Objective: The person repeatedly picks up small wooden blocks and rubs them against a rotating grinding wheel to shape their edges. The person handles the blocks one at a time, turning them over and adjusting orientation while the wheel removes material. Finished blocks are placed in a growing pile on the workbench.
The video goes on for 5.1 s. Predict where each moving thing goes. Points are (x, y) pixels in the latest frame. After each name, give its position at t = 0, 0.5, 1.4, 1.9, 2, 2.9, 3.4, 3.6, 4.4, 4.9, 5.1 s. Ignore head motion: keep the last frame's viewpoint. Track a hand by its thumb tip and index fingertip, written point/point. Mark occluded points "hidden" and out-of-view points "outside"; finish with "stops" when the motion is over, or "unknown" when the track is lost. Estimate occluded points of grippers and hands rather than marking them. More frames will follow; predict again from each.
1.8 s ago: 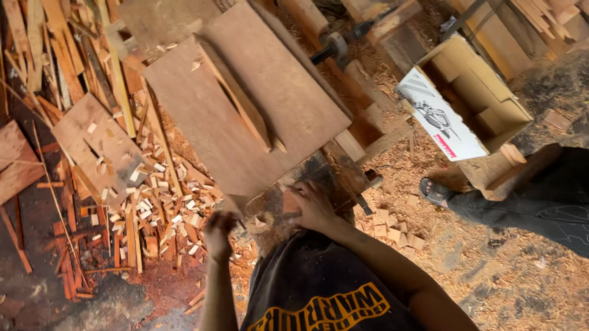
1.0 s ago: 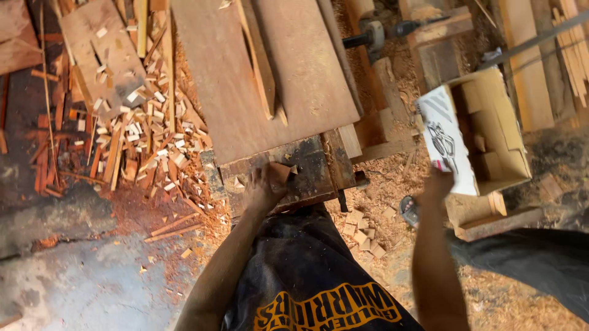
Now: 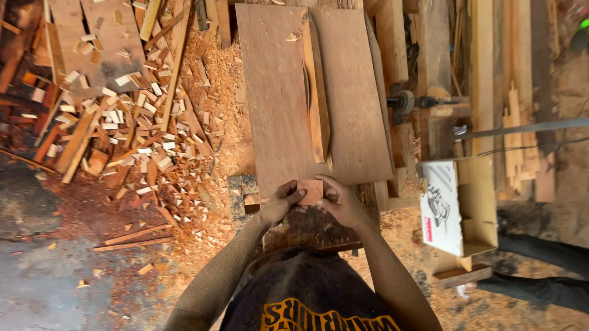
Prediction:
square wooden block: (310, 192) (315, 159) (314, 108) (312, 103) (309, 130) (318, 177) (306, 143) (308, 127) (318, 105) (326, 191) (336, 177)
thin wood wedge: hidden hidden hidden hidden hidden hidden hidden hidden hidden (314, 189) (281, 165)
left hand: (302, 190)/(309, 187) (317, 181)/(307, 163) (307, 168)/(298, 152) (282, 186)/(275, 178) (280, 180)/(275, 173) (305, 172)/(307, 168) (303, 180)/(294, 154) (309, 161)/(297, 137) (291, 179)/(284, 171) (321, 194)/(314, 191) (285, 169)/(284, 166)
right hand: (319, 204)/(318, 173) (322, 172)/(325, 144) (319, 119)/(327, 95) (314, 110)/(316, 86) (316, 139)/(313, 118) (325, 189)/(315, 162) (312, 156)/(312, 130) (316, 139)/(316, 114) (317, 114)/(323, 91) (331, 202)/(335, 174) (335, 191)/(350, 168)

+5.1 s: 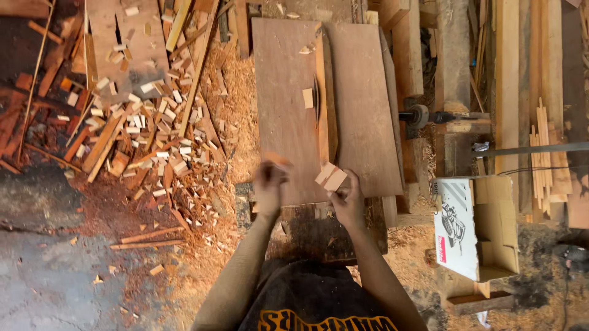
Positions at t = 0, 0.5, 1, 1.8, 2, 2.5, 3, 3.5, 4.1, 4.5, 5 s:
square wooden block: (330, 177) (314, 187) (320, 169) (315, 109) (312, 96) (313, 168) (309, 177) (312, 121) (315, 99) (316, 143) (352, 189)
triangular wood offcut: hidden hidden hidden hidden hidden (292, 152) (292, 152) (292, 152) (292, 152) (292, 134) (280, 95)
left hand: (281, 166)/(281, 163) (302, 186)/(304, 180) (318, 186)/(313, 176) (316, 174)/(312, 160) (305, 181)/(301, 171) (305, 171)/(311, 172) (299, 169)/(302, 167) (272, 166)/(266, 161) (262, 175)/(262, 174) (284, 153)/(285, 149) (274, 91)/(270, 91)
right hand: (329, 191)/(345, 169) (321, 199)/(326, 173) (320, 176)/(328, 154) (319, 115)/(326, 94) (313, 105)/(324, 80) (315, 188)/(327, 172) (317, 184)/(312, 161) (313, 128)/(321, 106) (310, 105)/(323, 84) (323, 153)/(324, 128) (341, 187)/(346, 170)

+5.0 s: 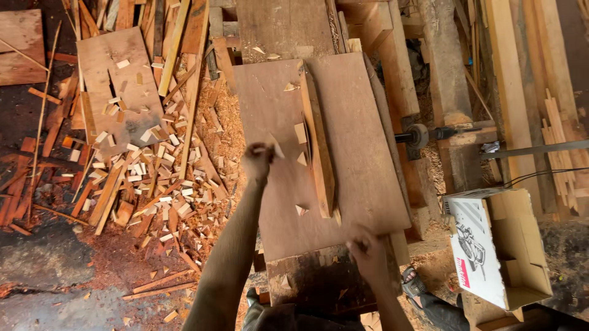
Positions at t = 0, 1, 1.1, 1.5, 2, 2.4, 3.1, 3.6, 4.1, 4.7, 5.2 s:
square wooden block: (359, 245) (338, 267) (336, 269) (328, 278) (482, 196) hidden hidden hidden hidden hidden hidden
rectangular wood offcut: (301, 132) (261, 199) (253, 190) hidden hidden hidden hidden hidden hidden hidden hidden
left hand: (271, 146)/(267, 144) (252, 201)/(252, 201) (244, 196)/(245, 195) (315, 274)/(313, 271) (246, 281)/(218, 276) (318, 253)/(318, 233) (337, 291)/(337, 271) (338, 283)/(341, 272) (342, 270)/(352, 264) (348, 251)/(350, 238) (347, 294)/(358, 284)
right hand: (348, 243)/(351, 223) (291, 230)/(288, 226) (284, 254)/(271, 245) (334, 278)/(333, 253) (472, 223)/(464, 216) (424, 290)/(418, 286) outside (358, 322)/(358, 320) (376, 295)/(388, 289) (391, 296)/(405, 282) (377, 288)/(384, 280)

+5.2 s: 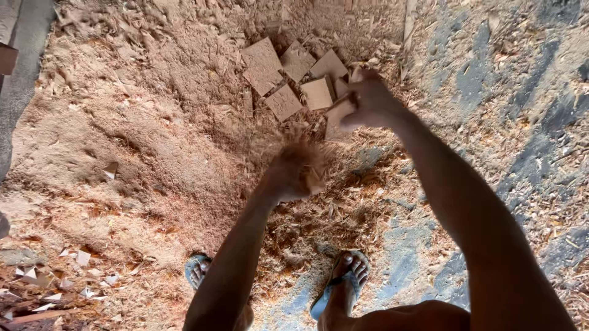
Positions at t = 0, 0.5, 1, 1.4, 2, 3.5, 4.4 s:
bunch of wooden blocks: (308, 94) (325, 90) (330, 87) (338, 106) (337, 116) (305, 89) (299, 90)
left hand: (313, 192)/(315, 159) (319, 199)/(319, 150) (312, 127)/(312, 80) (318, 131)/(325, 85) (324, 137)/(324, 89) (264, 127)/(274, 98) (265, 126)/(278, 105)
right hand: (345, 129)/(346, 101) (372, 100)/(376, 54) (373, 111)/(368, 56) (367, 162)/(339, 131) (377, 159)/(360, 116) (370, 89)/(332, 83) (350, 91)/(321, 63)

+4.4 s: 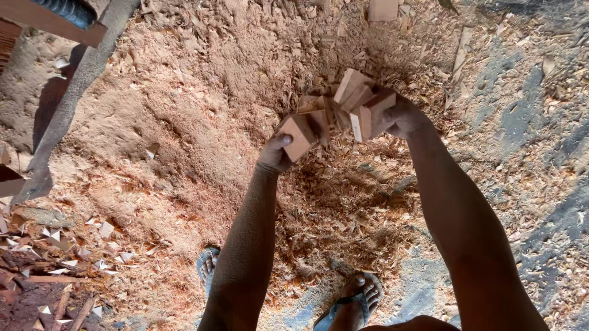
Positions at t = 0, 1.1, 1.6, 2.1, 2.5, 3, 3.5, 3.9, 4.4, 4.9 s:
left hand: (291, 140)/(306, 122) (212, 267)/(251, 128) unknown
right hand: (382, 126)/(358, 92) outside unknown

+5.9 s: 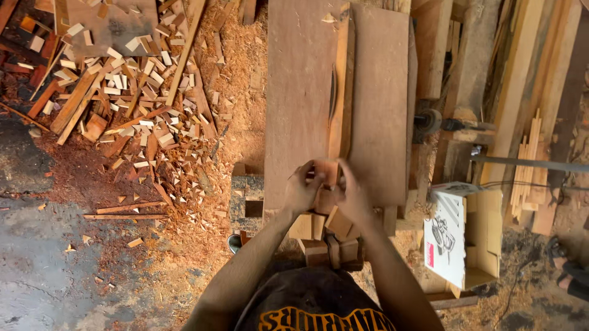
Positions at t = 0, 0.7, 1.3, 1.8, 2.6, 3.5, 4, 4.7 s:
reddish square wooden block: (326, 172) (338, 185) (337, 179) (343, 153) (344, 98) (351, 167) (340, 175) (344, 140)
left hand: (322, 174)/(314, 163) (319, 179)/(326, 175) (336, 168)/(336, 167) (335, 177)/(333, 161) (294, 170)/(288, 157) (339, 167)/(332, 157) (332, 172)/(334, 168) (346, 182)/(341, 165)
right hand: (335, 187)/(342, 159) (333, 194)/(355, 179) (344, 193)/(347, 160) (349, 166)/(356, 139) (352, 105)/(356, 79) (347, 179)/(367, 155) (350, 186)/(360, 158) (349, 150)/(359, 126)

